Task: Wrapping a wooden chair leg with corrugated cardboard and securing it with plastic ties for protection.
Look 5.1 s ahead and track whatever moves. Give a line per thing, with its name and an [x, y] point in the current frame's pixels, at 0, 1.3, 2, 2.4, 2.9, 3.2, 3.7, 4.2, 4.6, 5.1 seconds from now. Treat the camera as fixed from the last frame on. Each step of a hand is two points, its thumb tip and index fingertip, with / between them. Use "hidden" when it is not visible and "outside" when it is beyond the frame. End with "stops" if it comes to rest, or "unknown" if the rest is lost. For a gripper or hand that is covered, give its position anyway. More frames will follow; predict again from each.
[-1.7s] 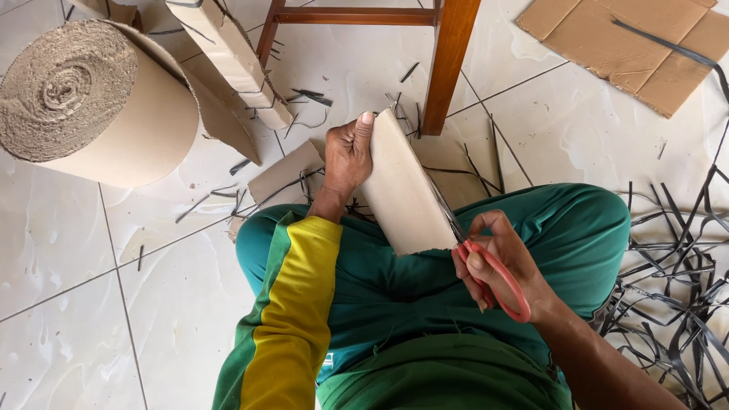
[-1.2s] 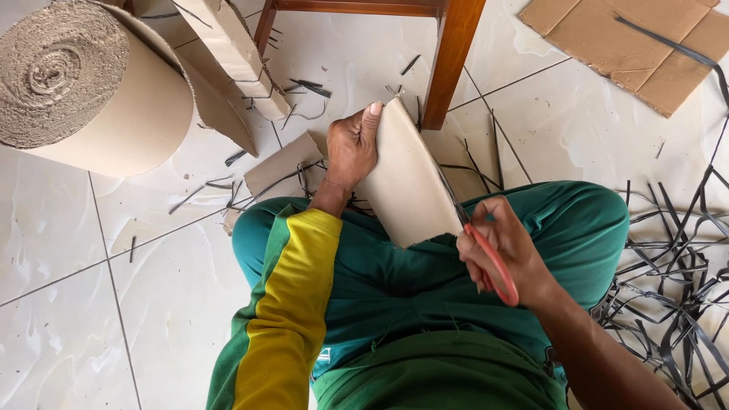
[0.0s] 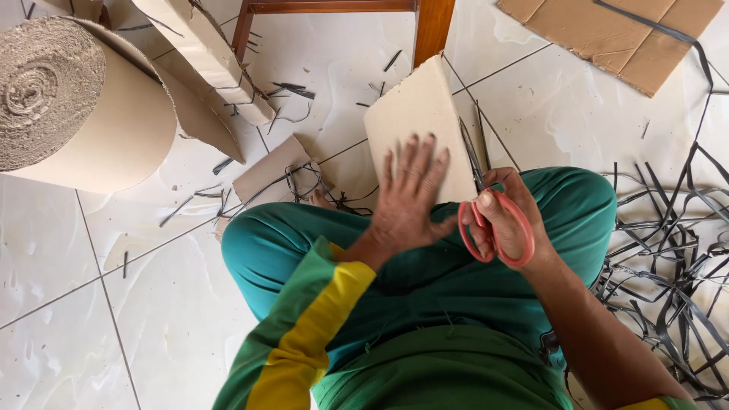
red-handled scissors: [485, 203] [528, 228] [530, 212] [521, 218] [516, 219] [515, 221] [510, 216] [491, 212] [493, 207] [485, 205]
large corrugated cardboard sheet: [419, 131] [442, 178] [459, 152] [450, 157] [447, 161] [445, 159] [444, 165] [427, 153] [424, 158] [413, 144]
left hand: [463, 205]/[441, 140] [478, 206]/[497, 192] [478, 218]/[479, 210] [464, 182]/[467, 194] [463, 189]/[463, 200] [455, 187]/[454, 196] [458, 190]/[457, 203] [439, 183]/[436, 199] [433, 186]/[431, 198] [417, 196]/[427, 214]
right hand: [490, 194]/[485, 179] [519, 206]/[518, 211] [541, 190]/[520, 205] [539, 197]/[516, 202] [538, 203]/[513, 208] [534, 201]/[511, 209] [534, 198]/[509, 200] [502, 202]/[490, 196] [501, 195]/[492, 184] [481, 207]/[479, 187]

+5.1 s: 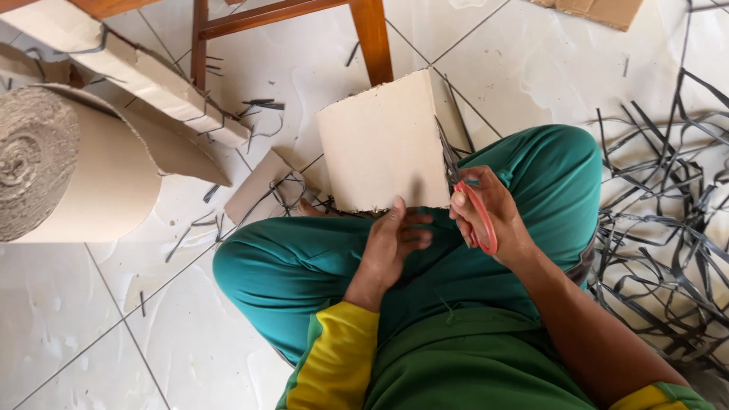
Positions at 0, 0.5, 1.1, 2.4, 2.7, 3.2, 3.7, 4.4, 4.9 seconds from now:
red-handled scissors: [462, 191] [457, 205] [491, 169] [461, 184] [457, 173] [468, 172] [467, 172] [461, 181] [470, 164]
large corrugated cardboard sheet: [384, 143] [394, 141] [387, 102] [393, 103] [368, 120] [409, 120] [399, 119] [384, 110] [408, 120]
left hand: [397, 195]/[414, 209] [381, 171]/[379, 168] [393, 138]/[381, 133] [392, 159]/[385, 141] [402, 163]/[409, 169] [408, 169]/[418, 176] [422, 171]/[436, 192] [408, 158]/[412, 172] [420, 173]/[434, 191]
right hand: [457, 195]/[455, 174] [443, 206]/[438, 198] [491, 190]/[452, 161] [438, 195]/[436, 171] [443, 188]/[438, 162] [443, 179]/[443, 200] [449, 189]/[447, 179] [447, 195]/[441, 182] [464, 188]/[457, 168]

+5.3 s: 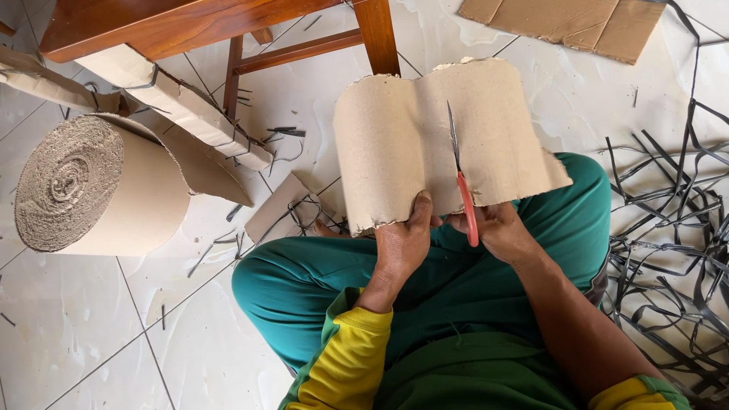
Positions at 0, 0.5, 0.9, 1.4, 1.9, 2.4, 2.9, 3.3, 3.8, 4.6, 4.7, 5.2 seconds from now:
red-handled scissors: [462, 184] [476, 214] [470, 191] [466, 164] [464, 171] [562, 98] [571, 144] stops
large corrugated cardboard sheet: [404, 150] [407, 158] [401, 174] [407, 188] [403, 190] [403, 192] [364, 192] [333, 192] stops
left hand: [427, 193]/[437, 203] [438, 208]/[445, 212] [447, 235]/[445, 218] [451, 241]/[445, 249] [439, 236]/[438, 265] [402, 224]/[403, 222] [341, 138]/[356, 150] [279, 107]/[296, 105] [318, 172]/[322, 176] [319, 191]/[317, 194] [292, 170]/[290, 169] [267, 168]/[269, 171]
right hand: [457, 227]/[457, 191] [473, 192]/[466, 201] [478, 198]/[469, 190] [487, 203]/[462, 167] [453, 168]/[455, 187] [553, 104]/[571, 103] [572, 121]/[588, 102] [308, 240]/[315, 195] [267, 343]/[254, 311] [270, 393]/[267, 381] outside/[280, 384] outside/[287, 395]

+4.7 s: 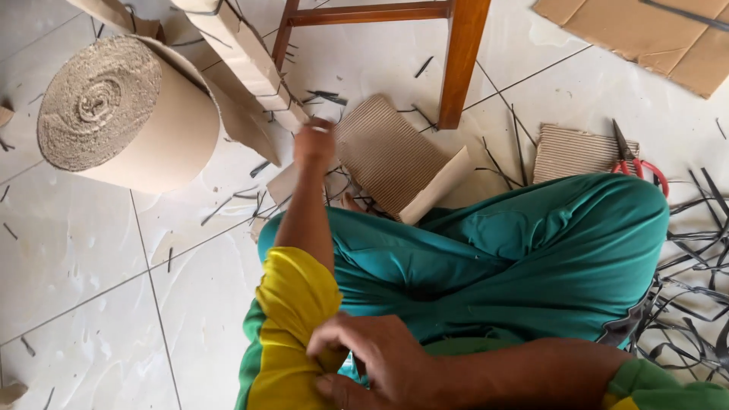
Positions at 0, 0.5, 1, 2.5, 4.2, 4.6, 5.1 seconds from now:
large corrugated cardboard sheet: [399, 159] [399, 159] [399, 159] outside [430, 167] [443, 126] [475, 2]
left hand: [326, 131]/[323, 130] [300, 123]/[300, 127] [405, 176]/[382, 191] outside [399, 145]/[365, 145] [385, 128]/[385, 121] outside
right hand: [320, 379]/[318, 348] [332, 378]/[320, 359] [347, 274]/[346, 266] outside [679, 154]/[676, 141] [471, 159]/[476, 138] outside

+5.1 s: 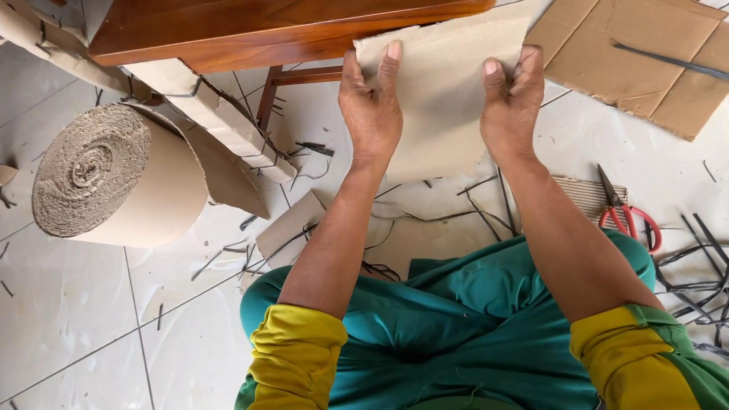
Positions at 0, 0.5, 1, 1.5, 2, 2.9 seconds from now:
large corrugated cardboard sheet: [442, 91] [432, 76] [420, 75] [406, 107] [446, 111] [449, 127]
left hand: [396, 52]/[388, 58] [386, 45]/[380, 46] [394, 85]/[353, 69] [447, 121]/[395, 115] [468, 129]/[423, 106] [478, 138]/[411, 100]
right hand: [491, 64]/[506, 66] [399, 64]/[502, 31] [396, 62]/[466, 26] [399, 69]/[444, 47] [454, 106]/[467, 70] [441, 221]/[434, 201]

